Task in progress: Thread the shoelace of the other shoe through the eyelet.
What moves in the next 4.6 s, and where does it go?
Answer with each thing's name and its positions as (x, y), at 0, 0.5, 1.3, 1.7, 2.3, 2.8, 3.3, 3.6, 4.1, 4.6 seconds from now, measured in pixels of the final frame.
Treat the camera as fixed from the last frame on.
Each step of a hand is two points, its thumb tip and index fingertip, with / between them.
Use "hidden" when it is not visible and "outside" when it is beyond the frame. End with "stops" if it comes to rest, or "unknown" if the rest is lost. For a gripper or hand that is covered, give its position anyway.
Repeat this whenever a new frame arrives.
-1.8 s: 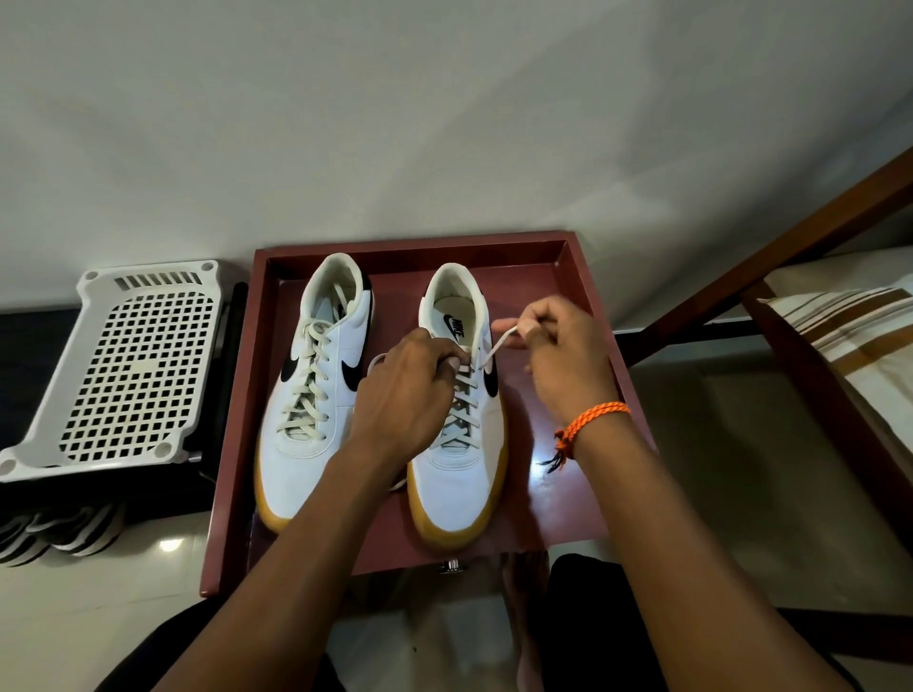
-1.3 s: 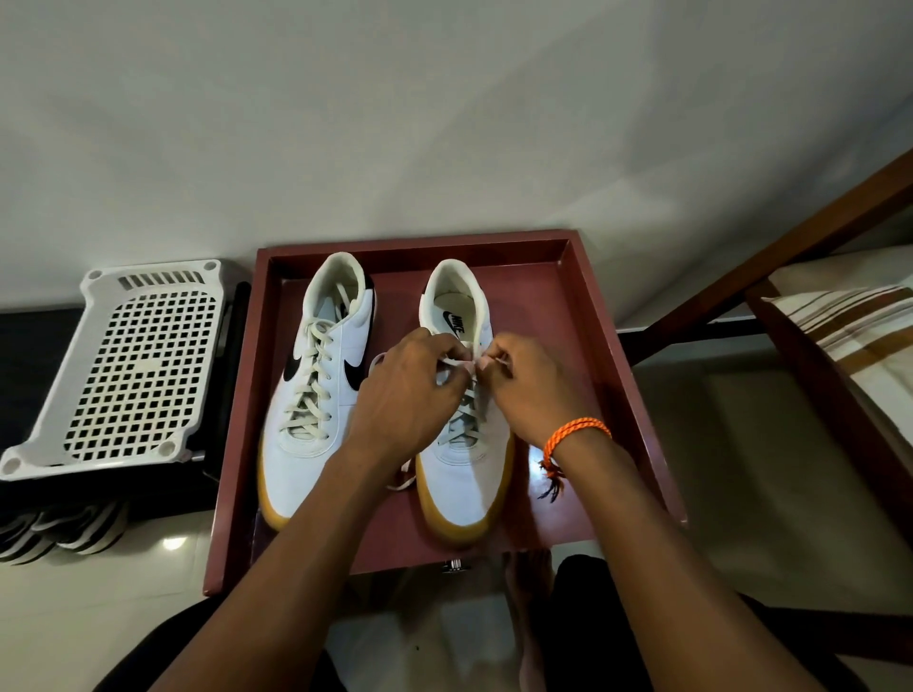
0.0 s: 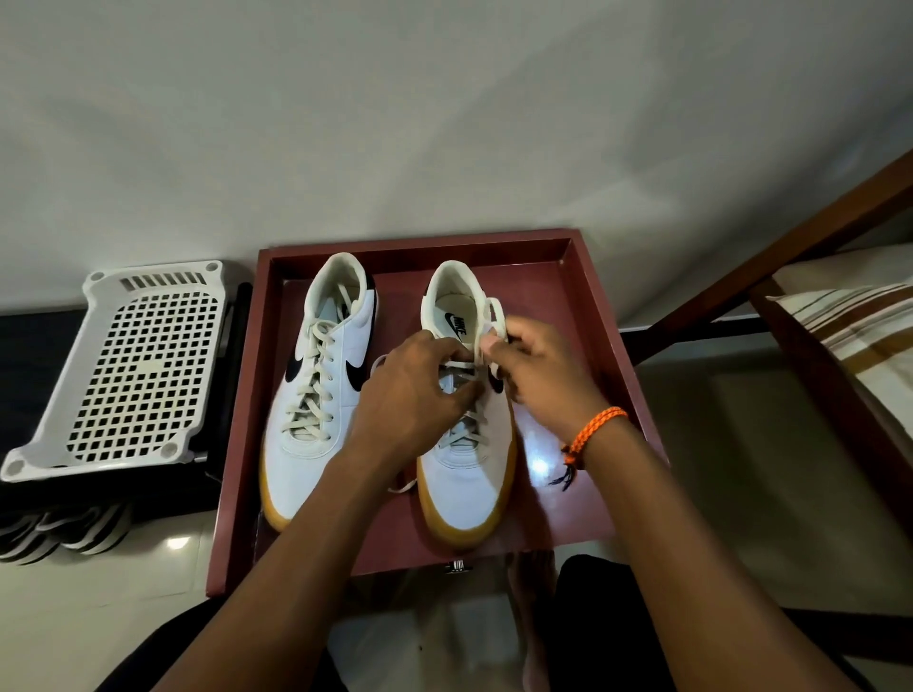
white shoelace: (482, 360) (512, 320) (470, 384) (472, 382) (451, 383) (449, 382) (448, 372) (424, 356) (432, 370) (398, 370)
left hand: (482, 377)/(473, 355) (478, 384)/(462, 359) (479, 389)/(452, 353) (461, 363)/(439, 328) (424, 357)/(434, 357) (421, 351)/(432, 359) (419, 342)/(424, 350) (362, 293)/(367, 295) (428, 335)/(429, 367) (348, 287)/(365, 287)
right hand: (489, 340)/(487, 359) (566, 262)/(573, 285) (541, 353)/(518, 353) (481, 336)/(475, 336) (463, 370)/(451, 369) (458, 366)/(452, 369) (472, 373)/(465, 363) stops

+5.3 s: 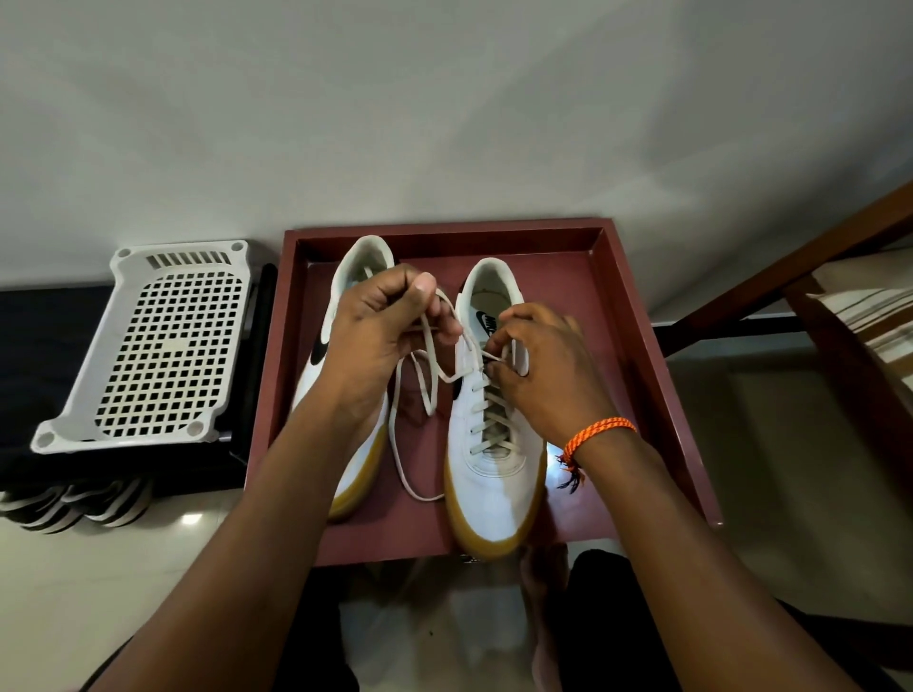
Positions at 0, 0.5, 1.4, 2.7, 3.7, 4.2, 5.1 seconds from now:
white shoelace: (439, 364) (449, 371) (478, 354) (494, 353) (498, 376) (502, 369) (516, 352)
left hand: (429, 281)/(438, 314) (420, 301)/(442, 284) (455, 315)/(485, 311) (495, 317)/(501, 320) (493, 337)/(489, 345) (502, 341)/(505, 344) (522, 342)/(500, 349)
right hand: (493, 366)/(491, 352) (460, 383)/(461, 378) (523, 301)/(511, 290) (510, 315)/(506, 316) (520, 355)/(520, 355) (522, 340)/(519, 357) (581, 297)/(565, 307)

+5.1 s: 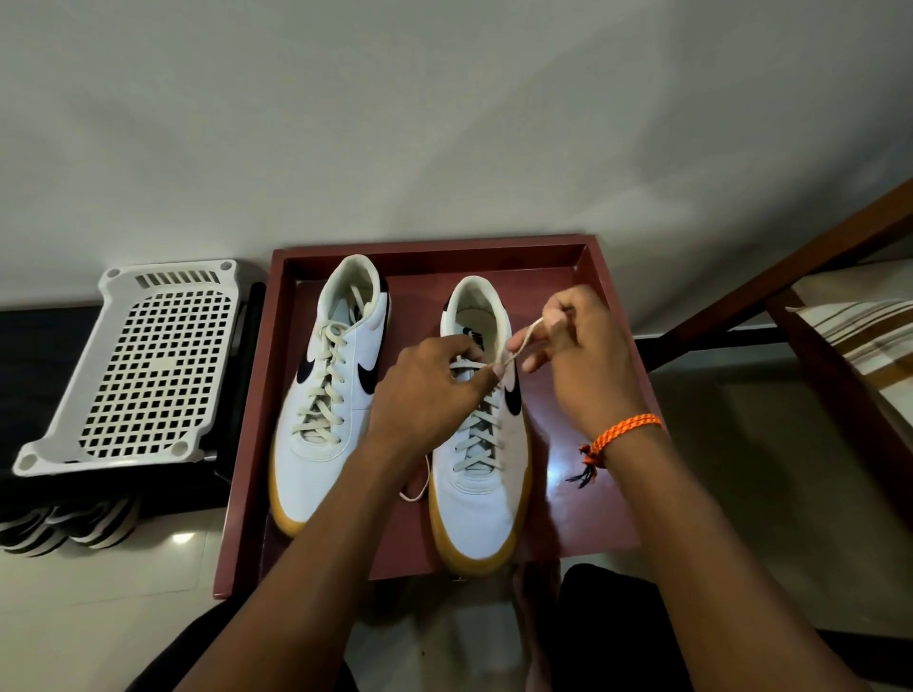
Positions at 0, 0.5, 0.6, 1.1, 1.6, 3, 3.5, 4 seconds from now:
white sneaker with black swoosh: (478, 431) (479, 430) (480, 431) (479, 430) (478, 430) (488, 485) stops
white shoelace: (499, 368) (488, 373) (487, 374) (523, 335) (475, 380) (515, 423) (541, 374) (545, 306)
left hand: (505, 359)/(485, 365) (507, 380)/(481, 369) (505, 383)/(482, 371) (504, 388)/(477, 375) (493, 390)/(476, 364) (476, 291)/(496, 321) (551, 23)/(598, 31) unknown
right hand: (562, 314)/(547, 323) (505, 349)/(503, 379) (504, 350)/(504, 380) (606, 256)/(616, 277) (495, 352)/(500, 379) (541, 268)/(529, 318) (665, 15)/(624, 133) outside

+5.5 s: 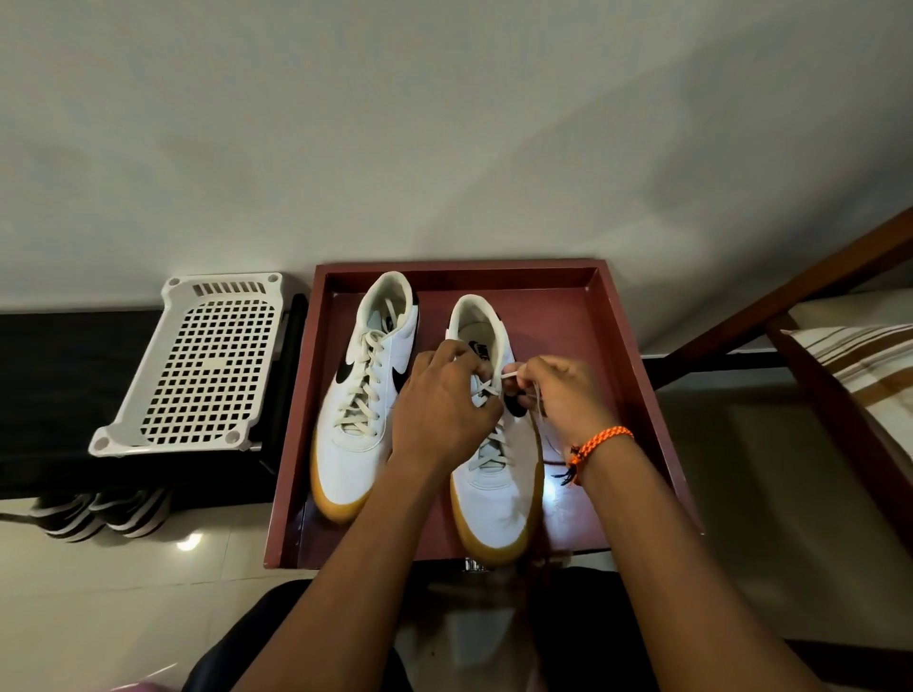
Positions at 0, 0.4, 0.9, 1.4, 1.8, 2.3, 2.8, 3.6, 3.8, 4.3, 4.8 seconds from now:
white shoelace: (499, 391) (496, 393) (508, 391) (633, 407) hidden hidden (595, 234) (499, 356) (500, 390) (500, 377) (485, 423)
left hand: (497, 395)/(485, 375) (506, 396)/(471, 361) (476, 351)/(478, 389) (577, 198)/(617, 230) outside/(770, 17) outside (546, 179)/(589, 192) (497, 307)/(489, 307) (509, 309)/(506, 315) (456, 299)/(466, 312) (420, 317)/(407, 326)
right hand: (524, 379)/(517, 393) (536, 370)/(526, 399) (542, 363)/(537, 391) (654, 222)/(630, 275) (753, 83)/(698, 122) outside/(736, 2) (622, 28)/outside (504, 331)/(501, 328) (516, 327)/(503, 340) (499, 374)/(501, 360) (498, 334)/(491, 339)

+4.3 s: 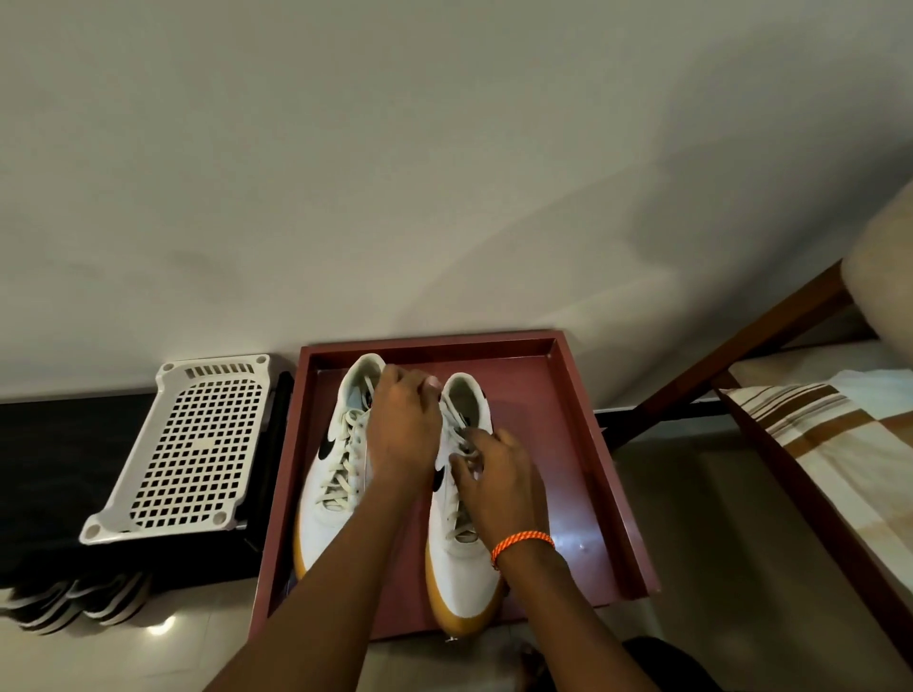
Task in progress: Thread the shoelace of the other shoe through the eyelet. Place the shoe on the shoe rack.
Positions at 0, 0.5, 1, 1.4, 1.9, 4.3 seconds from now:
white sneaker with black swoosh: (338, 468) (323, 459) (368, 443) (427, 408) (442, 436) (174, 551)
white sneaker with black swoosh: (461, 507) (466, 502) (453, 510) (408, 502) (419, 517) (124, 561)
white shoelace: (461, 454) (449, 497) (449, 497) (449, 497) (449, 497) hidden
left hand: (423, 381)/(433, 391) (392, 397)/(381, 404) (466, 410)/(458, 403) (503, 479)/(508, 450) (452, 575)/(420, 590) (43, 600)/(60, 572)
right hand: (463, 448)/(465, 434) (463, 408)/(458, 412) (472, 375)/(458, 363) (523, 445)/(535, 442) (531, 487)/(515, 457) (169, 566)/(166, 588)

